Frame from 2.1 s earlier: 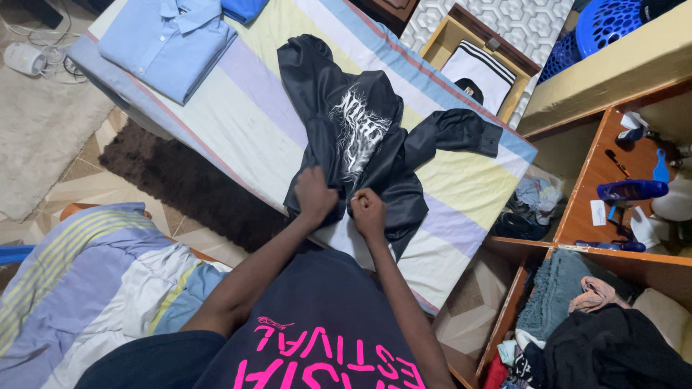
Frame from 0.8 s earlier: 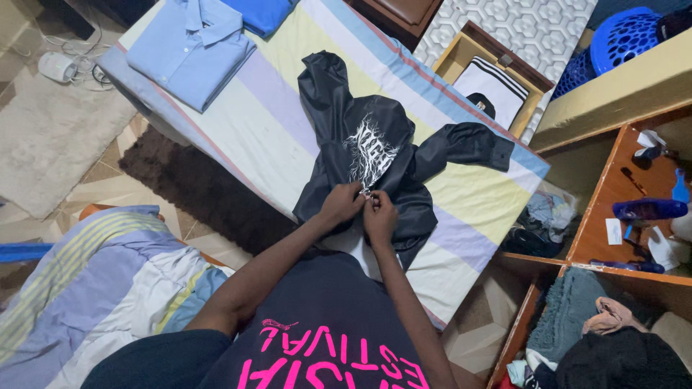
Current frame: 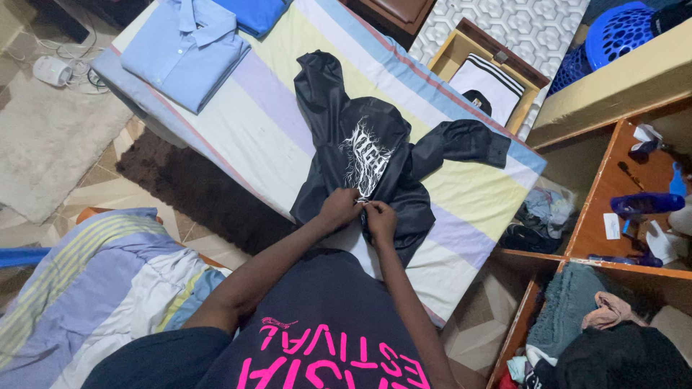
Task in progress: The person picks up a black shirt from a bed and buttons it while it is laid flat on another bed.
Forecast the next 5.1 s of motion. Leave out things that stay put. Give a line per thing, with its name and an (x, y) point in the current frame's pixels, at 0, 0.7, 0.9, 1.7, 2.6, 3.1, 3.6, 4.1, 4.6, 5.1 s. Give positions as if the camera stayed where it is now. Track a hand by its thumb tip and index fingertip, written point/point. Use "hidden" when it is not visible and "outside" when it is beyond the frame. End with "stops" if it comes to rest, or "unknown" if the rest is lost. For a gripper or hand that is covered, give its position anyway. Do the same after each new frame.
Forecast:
left hand: (364, 202)/(359, 198) (363, 199)/(359, 198) (362, 198)/(359, 197) (339, 178)/(339, 173) (348, 173)/(347, 151) (361, 127)/(360, 127) (335, 147)/(336, 140) (349, 162)/(340, 163) (347, 157)/(342, 158) (348, 166)/(342, 167)
right hand: (367, 204)/(366, 204) (369, 202)/(368, 202) (369, 201)/(368, 200) (382, 200)/(382, 200) (362, 207)/(364, 205) (359, 202)/(360, 200) (348, 178)/(357, 164) (348, 163)/(347, 157) stops

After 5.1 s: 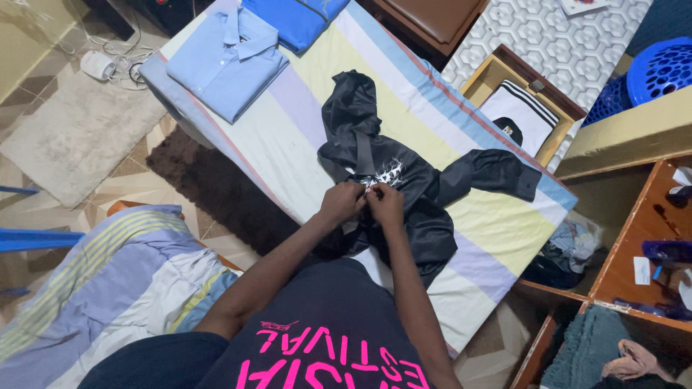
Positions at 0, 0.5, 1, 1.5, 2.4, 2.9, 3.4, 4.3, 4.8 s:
left hand: (367, 195)/(361, 194) (367, 197)/(359, 197) (363, 198)/(360, 193) (365, 194)/(363, 192) (350, 187)/(350, 183) (366, 195)/(361, 181) (374, 194)/(370, 186) (373, 196)/(373, 192) (375, 204)/(374, 197)
right hand: (368, 190)/(370, 188) (369, 192)/(373, 194) (372, 192)/(368, 194) (371, 195)/(370, 196) (389, 195)/(388, 196) (391, 198)/(389, 195) (378, 200)/(384, 189) (377, 199)/(378, 197) (380, 205)/(378, 198)

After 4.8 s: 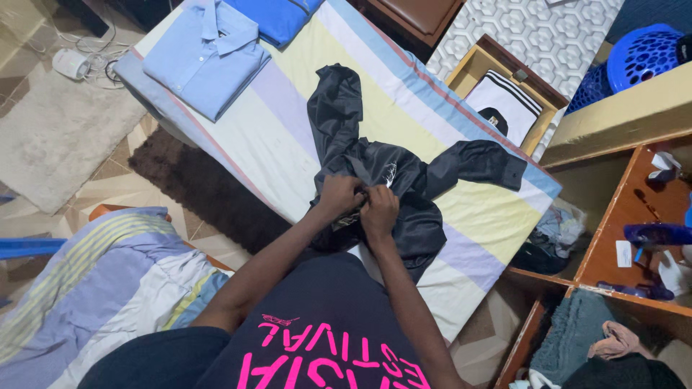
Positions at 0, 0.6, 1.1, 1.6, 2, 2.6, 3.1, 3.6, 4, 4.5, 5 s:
black button-up shirt with white print: (387, 186) (388, 185) (387, 187) (385, 197) (378, 200) (393, 194) (390, 189) (378, 147) (367, 137) (360, 152) (341, 173)
left hand: (363, 196)/(362, 188) (358, 198)/(353, 187) (336, 193)/(323, 175) (340, 179)/(340, 164) (344, 181)/(332, 180) (297, 133)/(317, 132) (264, 50)/(296, 41) (328, 134)/(325, 129) (288, 203)/(279, 180) (262, 188)/(266, 180) (243, 193)/(233, 196)
right hand: (368, 197)/(366, 189) (373, 193)/(377, 187) (376, 198)/(380, 195) (390, 210)/(390, 202) (398, 189)/(421, 189) (495, 257)/(497, 233) (561, 275)/(593, 247) (420, 221)/(453, 214) (393, 258)/(416, 249) (387, 242)/(389, 239) (348, 283)/(353, 282)

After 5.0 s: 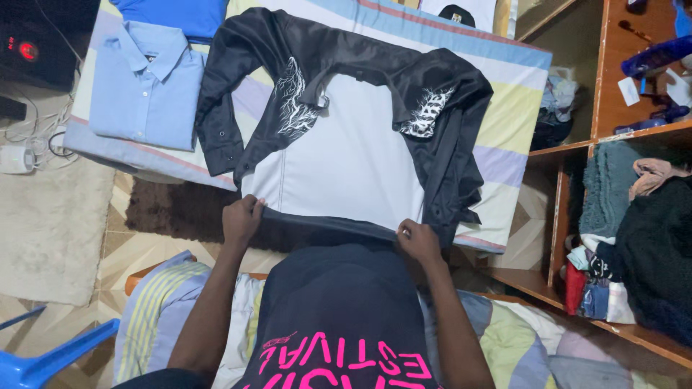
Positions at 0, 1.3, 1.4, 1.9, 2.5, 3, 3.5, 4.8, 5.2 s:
black button-up shirt with white print: (346, 135) (371, 74) (372, 78) (375, 83) (355, 110) (356, 116) (367, 114) (400, 133) (378, 124)
left hand: (263, 199)/(256, 206) outside outside (347, 58)/(338, 40) (280, 177)/(247, 160) (401, 203)/(396, 197) (447, 196)/(427, 192) (456, 181)/(452, 188) (395, 188)/(374, 194)
right hand: (398, 231)/(402, 229) outside outside (422, 90)/(434, 83) (457, 203)/(483, 197) (495, 201)/(490, 199) (480, 201)/(475, 203) (472, 215)/(466, 216) (451, 201)/(454, 190)

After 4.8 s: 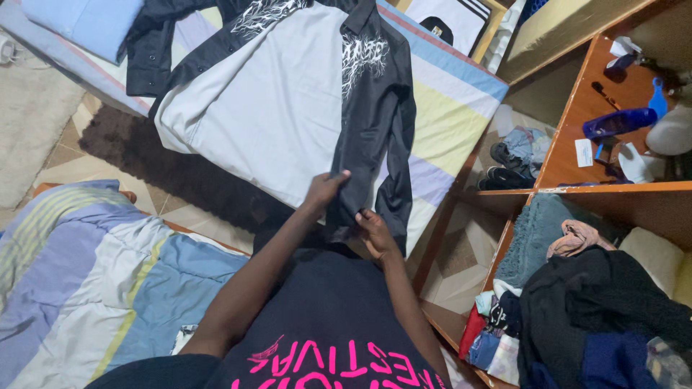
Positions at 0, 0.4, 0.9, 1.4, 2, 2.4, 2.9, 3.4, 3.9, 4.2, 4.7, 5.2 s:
black button-up shirt with white print: (297, 103) (291, 94) (288, 102) (289, 97) (286, 101) (294, 104) (297, 98) (297, 84) (294, 88) (295, 84) (283, 80) (286, 71)
left hand: (347, 172)/(347, 181) (294, 165)/(275, 167) (283, 197)/(280, 201) (274, 204)/(279, 201) (271, 203)/(282, 202) (284, 226)/(280, 224) (288, 137)/(281, 134) (339, 34)/(334, 20) (312, 24)/(307, 17) (319, 27)/(312, 14) (322, 17)/(315, 13) outside
right hand: (358, 215)/(353, 215) (354, 200)/(363, 193) (414, 143)/(435, 154) (432, 147)/(435, 146) (353, 232)/(353, 233) (355, 238)/(350, 244) (301, 254)/(311, 252) (292, 219)/(298, 219) (277, 218)/(280, 218) (307, 181)/(302, 183) (381, 46)/(387, 45) (380, 46)/(393, 33)

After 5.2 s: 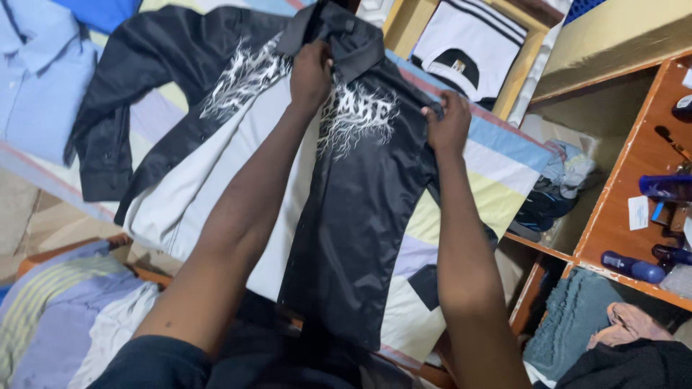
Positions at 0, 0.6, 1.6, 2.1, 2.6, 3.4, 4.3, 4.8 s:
black button-up shirt with white print: (303, 168) (291, 182) (292, 189) (276, 201) (284, 185) (300, 192) (297, 176) (307, 157)
left hand: (327, 62)/(327, 55) (293, 297)/(282, 283) (232, 269)/(218, 260) (140, 253)/(134, 250) (193, 303)/(186, 293) (201, 278)/(202, 266) (257, 311)/(253, 298) (262, 304)/(259, 292)
right hand: (422, 114)/(440, 97) (362, 315)/(391, 315) (362, 342)/(378, 357) (211, 195)/(220, 191) (251, 166)/(251, 165) (296, 203)/(296, 201) (291, 117)/(301, 91) (321, 61)/(323, 25)

